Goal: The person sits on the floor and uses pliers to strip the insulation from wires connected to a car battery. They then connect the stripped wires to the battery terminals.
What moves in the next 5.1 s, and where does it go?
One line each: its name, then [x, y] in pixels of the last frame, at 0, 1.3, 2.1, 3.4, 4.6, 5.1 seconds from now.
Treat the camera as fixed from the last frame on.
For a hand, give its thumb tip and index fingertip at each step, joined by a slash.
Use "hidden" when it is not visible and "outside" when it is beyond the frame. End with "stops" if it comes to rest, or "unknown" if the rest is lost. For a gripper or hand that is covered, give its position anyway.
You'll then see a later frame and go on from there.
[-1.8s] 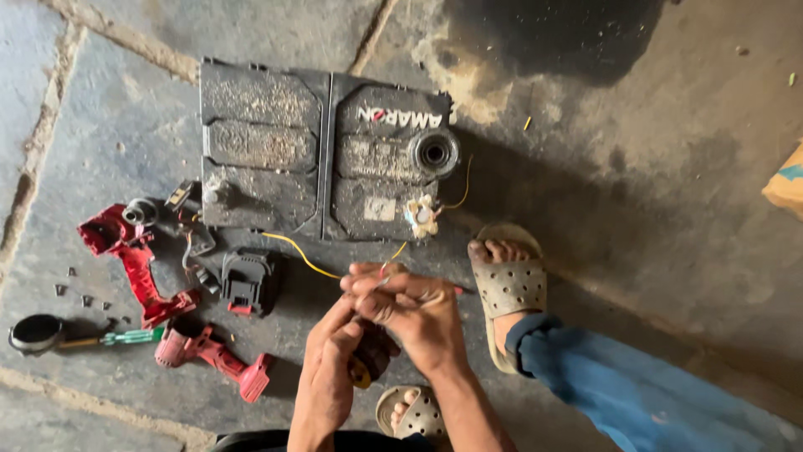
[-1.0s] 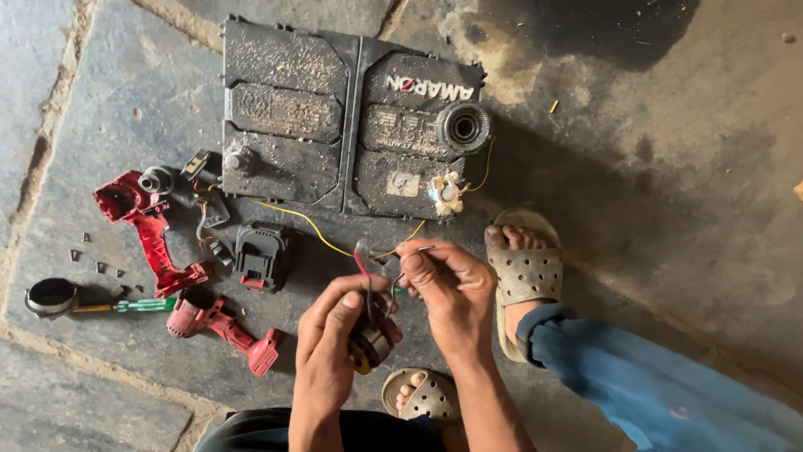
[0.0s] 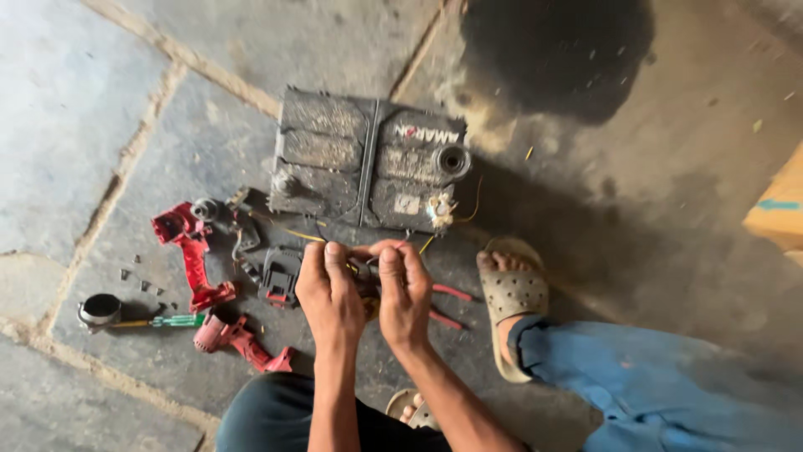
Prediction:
small electric motor with yellow end and wire leads: [366, 284] hidden [375, 233] [349, 241] [362, 225] [367, 223]
left hand: [333, 242]/[343, 254] [309, 256]/[316, 223] [312, 212]/[299, 209] [292, 218]/[306, 202] [283, 198]/[287, 178] [288, 194]/[295, 172]
right hand: [390, 249]/[374, 252] [403, 228]/[391, 226] [392, 199]/[383, 196] [413, 214]/[410, 195] [403, 183]/[397, 163] [436, 195]/[436, 179]

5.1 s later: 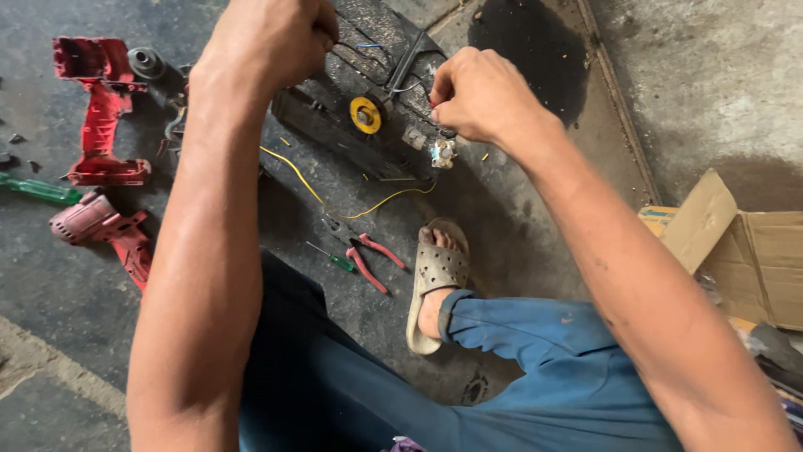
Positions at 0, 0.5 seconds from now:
left hand: [315, 42]/[333, 29] [309, 55]/[321, 48]
right hand: [441, 114]/[443, 104] [447, 142]/[439, 135]

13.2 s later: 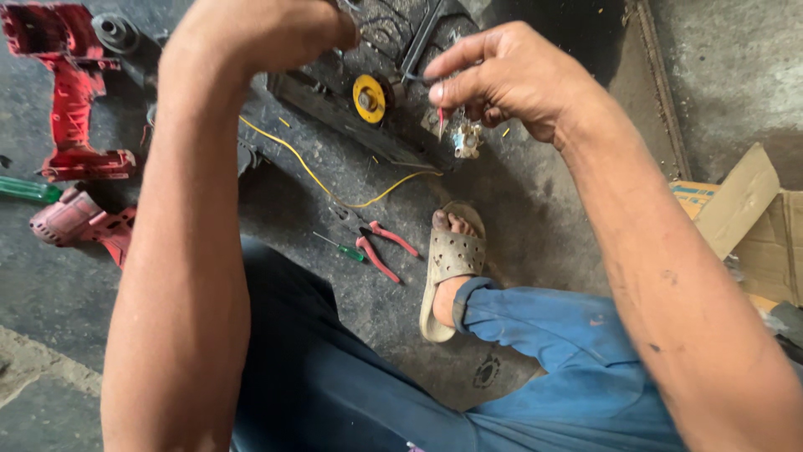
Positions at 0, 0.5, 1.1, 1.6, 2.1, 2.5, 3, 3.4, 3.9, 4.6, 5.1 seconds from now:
small electric motor with yellow end and wire leads: [374, 95] [369, 100] [362, 33] [366, 41] [369, 42] [368, 52] [371, 58] [368, 57] [364, 52] [365, 43] [366, 28]
left hand: [344, 41]/[343, 22] [333, 3]/outside [254, 30]/[254, 13] [265, 80]/[268, 55] [279, 46]/[308, 19] [294, 90]/[314, 64] [301, 115]/[300, 102] [289, 119]/[298, 106] [297, 136]/[301, 110] [300, 133]/[303, 107] [313, 144]/[312, 114]
right hand: [440, 99]/[433, 82] [432, 111]/[428, 96] [412, 113]/[397, 99] [407, 136]/[399, 116] [402, 156]/[387, 125] [400, 160]/[388, 130] [396, 159]/[387, 129] [399, 155]/[391, 130] [403, 154]/[390, 148] [402, 149]/[387, 150] [412, 138]/[424, 132]

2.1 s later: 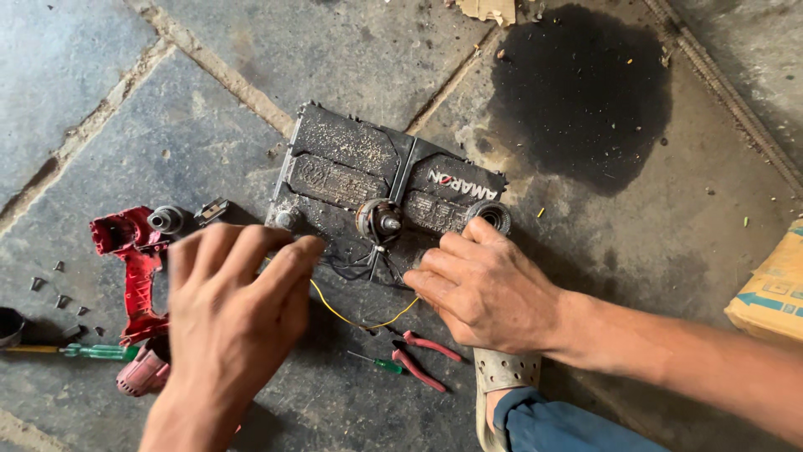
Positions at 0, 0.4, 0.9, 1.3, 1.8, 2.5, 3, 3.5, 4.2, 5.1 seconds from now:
small electric motor with yellow end and wire leads: [379, 221] [381, 224] [389, 220] [387, 218] [384, 213] [381, 209] [377, 204] [365, 203] [372, 230] [380, 222]
left hand: [301, 265]/[316, 241] [322, 287]/[332, 263] [337, 290]/[336, 277] [330, 291]/[337, 275] [340, 301]/[342, 272] [339, 305]/[341, 274] [348, 318]/[348, 282] [348, 333]/[344, 279] [334, 361]/[344, 341] [311, 327]/[298, 305]
right hand: [432, 304]/[412, 280] [432, 306]/[414, 283] [428, 305]/[414, 282] [430, 301]/[418, 280] [431, 306]/[421, 296] [428, 304]/[419, 298] [433, 297]/[444, 289] [433, 328]/[409, 313] [485, 344]/[429, 322] [500, 263]/[491, 255]

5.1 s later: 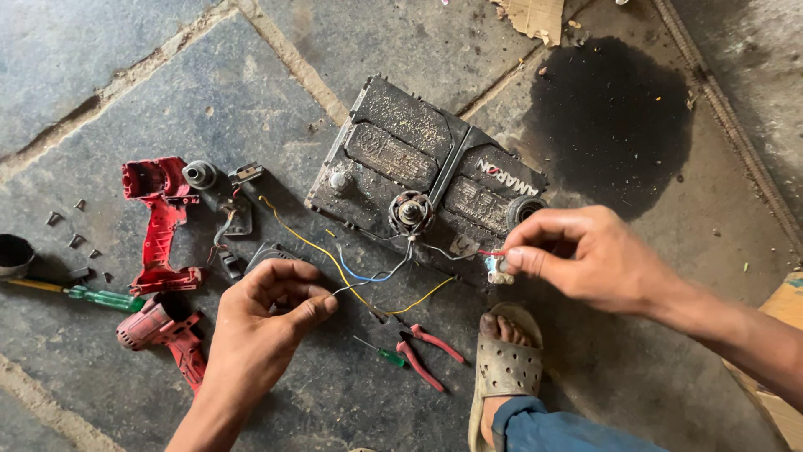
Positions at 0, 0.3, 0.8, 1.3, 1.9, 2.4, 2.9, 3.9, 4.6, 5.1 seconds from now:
small electric motor with yellow end and wire leads: [410, 211] [415, 209] [414, 210] [413, 208] [413, 208] [412, 210] [401, 217] [398, 216] [410, 171] [409, 167]
left hand: [327, 300]/[318, 279] [327, 298]/[318, 278] [330, 299]/[323, 281] [346, 312]/[357, 294] [360, 284]/[364, 287] [359, 311]/[366, 301] [348, 316]/[346, 277] [381, 321]/[369, 307] [364, 168]/[366, 160] [350, 162]/[361, 150]
right hand: [515, 261]/[507, 255] [527, 249]/[520, 253] [523, 253]/[519, 256] [519, 268]/[518, 254] [518, 273]/[513, 258] [514, 274]/[509, 259] [500, 275]/[502, 262] [445, 292]/[438, 279] [450, 228]/[451, 217] [450, 222]/[448, 208]

